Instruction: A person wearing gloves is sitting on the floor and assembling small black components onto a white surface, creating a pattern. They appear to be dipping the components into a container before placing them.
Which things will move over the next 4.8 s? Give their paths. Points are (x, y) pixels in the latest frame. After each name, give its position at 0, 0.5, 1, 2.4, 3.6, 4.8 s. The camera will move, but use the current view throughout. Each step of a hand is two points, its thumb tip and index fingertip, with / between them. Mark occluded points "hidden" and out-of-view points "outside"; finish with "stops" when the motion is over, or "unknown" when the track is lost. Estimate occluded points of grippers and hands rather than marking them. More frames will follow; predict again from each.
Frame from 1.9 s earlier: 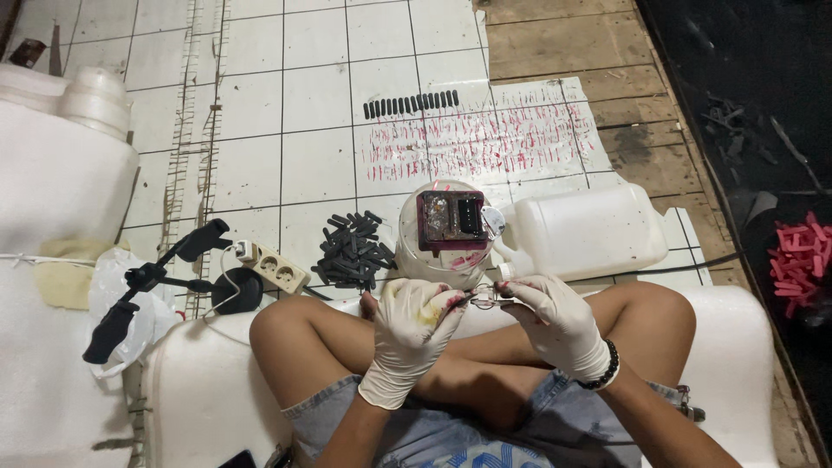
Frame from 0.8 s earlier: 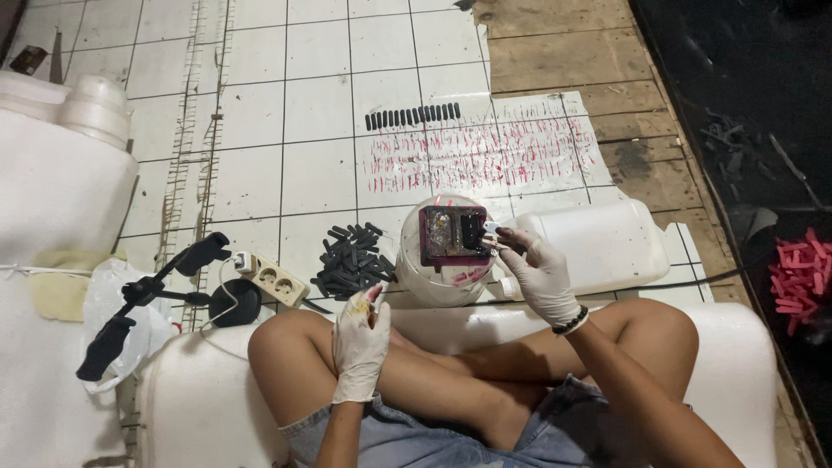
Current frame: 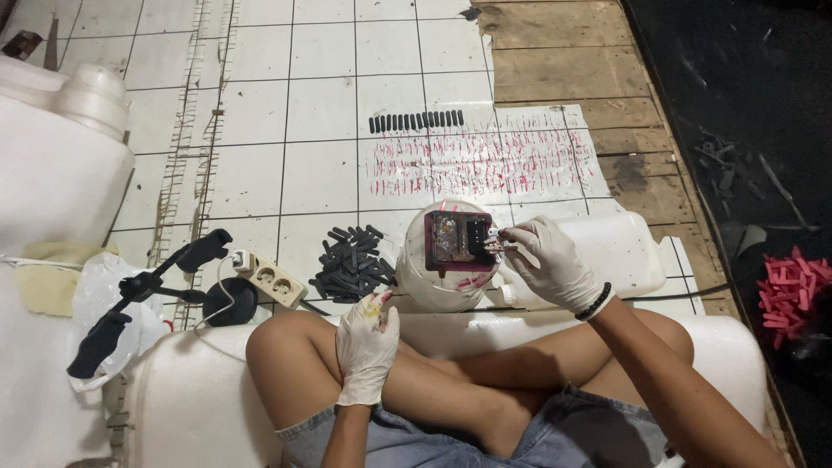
small metal clip: (497, 243) (500, 246) (506, 241) (473, 114) (471, 115) (480, 97)
small black stick piece: (484, 243) (488, 247) (495, 239) (466, 117) stops
left hand: (390, 310)/(389, 292) (391, 310)/(388, 294) (390, 308)/(390, 293) (353, 210)/(356, 205) stops
right hand: (508, 249)/(503, 233) (514, 246)/(509, 242) (508, 239)/(509, 232) (480, 106)/(476, 110) (477, 105)/(483, 115) (490, 87)/(487, 92)

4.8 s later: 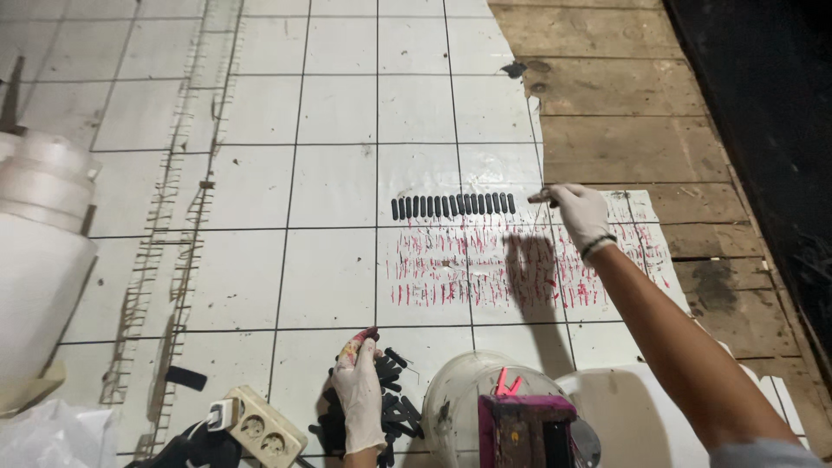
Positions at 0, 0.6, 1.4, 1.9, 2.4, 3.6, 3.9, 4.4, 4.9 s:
small metal clip: (538, 198) outside outside outside outside outside outside outside outside
left hand: (368, 341)/(371, 333) (361, 370)/(367, 371) (363, 405)/(369, 400) outside/(433, 467) outside outside outside outside outside
right hand: (553, 188)/(547, 190) outside/(636, 438) outside outside outside outside outside outside outside

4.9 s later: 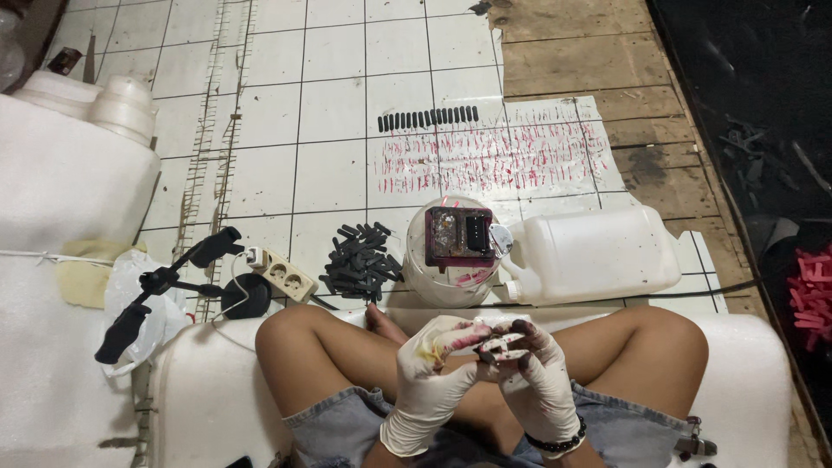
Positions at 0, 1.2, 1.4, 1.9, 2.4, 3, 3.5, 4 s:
small metal clip: (502, 347) (493, 339) (504, 296) (491, 231) (495, 229) (498, 237) (498, 234) (489, 226)
small black stick piece: (485, 355) (471, 339) (490, 294) (478, 231) (482, 231) (489, 240) (487, 238) (480, 227)
left hand: (490, 357)/(482, 331) (485, 338)/(472, 325) (448, 317)/(444, 290) (376, 256)/(376, 251) stops
right hand: (527, 361)/(517, 324) (501, 353)/(504, 329) (514, 311)/(515, 297) (485, 238)/(491, 227) (497, 235)/(500, 232) (500, 242)/(508, 236) (494, 240)/(505, 229) (484, 240)/(492, 208)

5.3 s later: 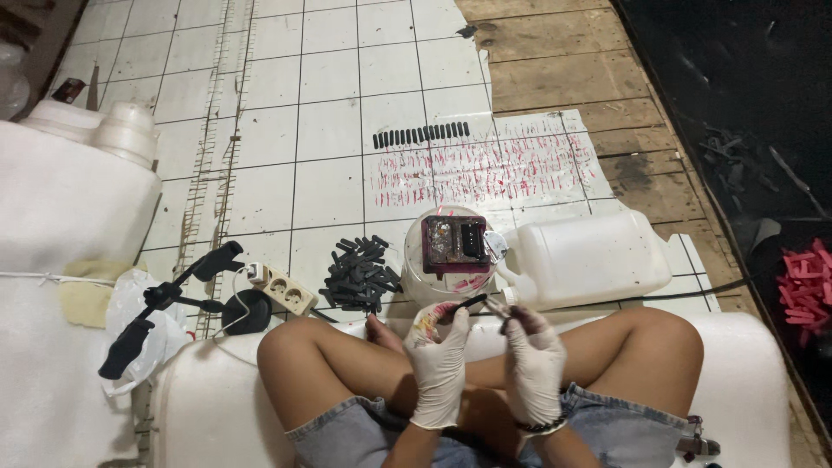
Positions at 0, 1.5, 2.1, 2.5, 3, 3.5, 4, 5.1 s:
small metal clip: (499, 309) (506, 292) (485, 242) (490, 240) (492, 243) (495, 248) (491, 247) (479, 123)
small black stick piece: (474, 300) (491, 292) (472, 244) (478, 243) (482, 246) (486, 251) (483, 251) (474, 127)
left hand: (459, 311)/(456, 306) (457, 322)/(440, 279) (394, 312)/(390, 296) (395, 311)/(389, 296) (398, 313)/(392, 298) (399, 312)/(394, 298) (399, 308)/(394, 295) (358, 223)/(363, 221)
right hand: (509, 324)/(518, 308) (524, 299)/(520, 278) (491, 254)/(497, 250) (499, 251)/(505, 249) (500, 248)/(497, 246) (503, 249)/(514, 249) (498, 245)/(508, 244) (480, 114)/(483, 121)

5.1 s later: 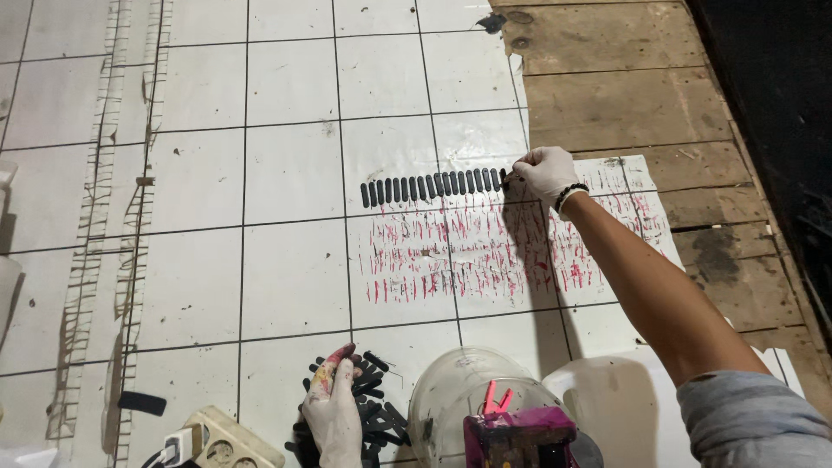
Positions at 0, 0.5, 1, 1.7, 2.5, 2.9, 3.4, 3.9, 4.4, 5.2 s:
small metal clip: (512, 175) (504, 178) (508, 178) (508, 174) (663, 364) outside outside outside outside outside
small black stick piece: hidden hidden hidden hidden hidden hidden hidden (349, 397) (352, 434) outside
left hand: (343, 364)/(349, 350) (341, 365)/(345, 352) (340, 366)/(348, 352) (340, 364)/(347, 350) (338, 366)/(350, 370) (339, 397)/(340, 382) (358, 377)/(359, 373) (360, 406)/(358, 386) (361, 437)/(363, 413) outside
right hand: (515, 164)/(518, 173) (506, 161)/(510, 168) (512, 163)/(515, 167) (510, 161)/(513, 166) (696, 347)/(673, 348) outside outside outside outside outside

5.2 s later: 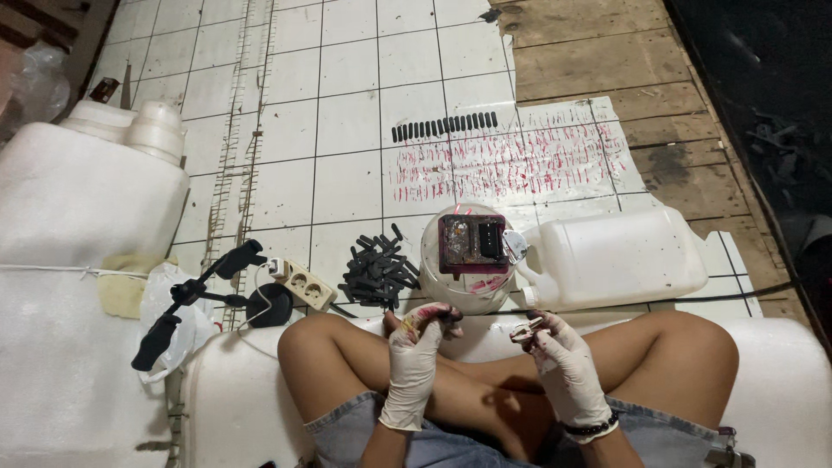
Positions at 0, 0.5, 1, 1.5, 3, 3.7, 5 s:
small metal clip: (526, 330) (507, 332) (493, 335) (489, 340) (505, 235) (505, 238) (515, 245)
small black stick piece: (450, 316) (453, 321) (465, 341) (472, 343) (492, 237) (493, 242) (505, 248)
left hand: (439, 319)/(443, 309) (463, 332)/(447, 299) (475, 348)/(469, 318) (479, 354)/(478, 323) (409, 305)/(405, 286) (419, 309)/(413, 288) (421, 309)/(416, 292)
right hand: (540, 334)/(536, 315) (523, 339)/(515, 321) (508, 334)/(508, 330) (506, 338)/(504, 336) (508, 242)/(514, 225) (511, 246)/(512, 232) (518, 249)/(526, 230)

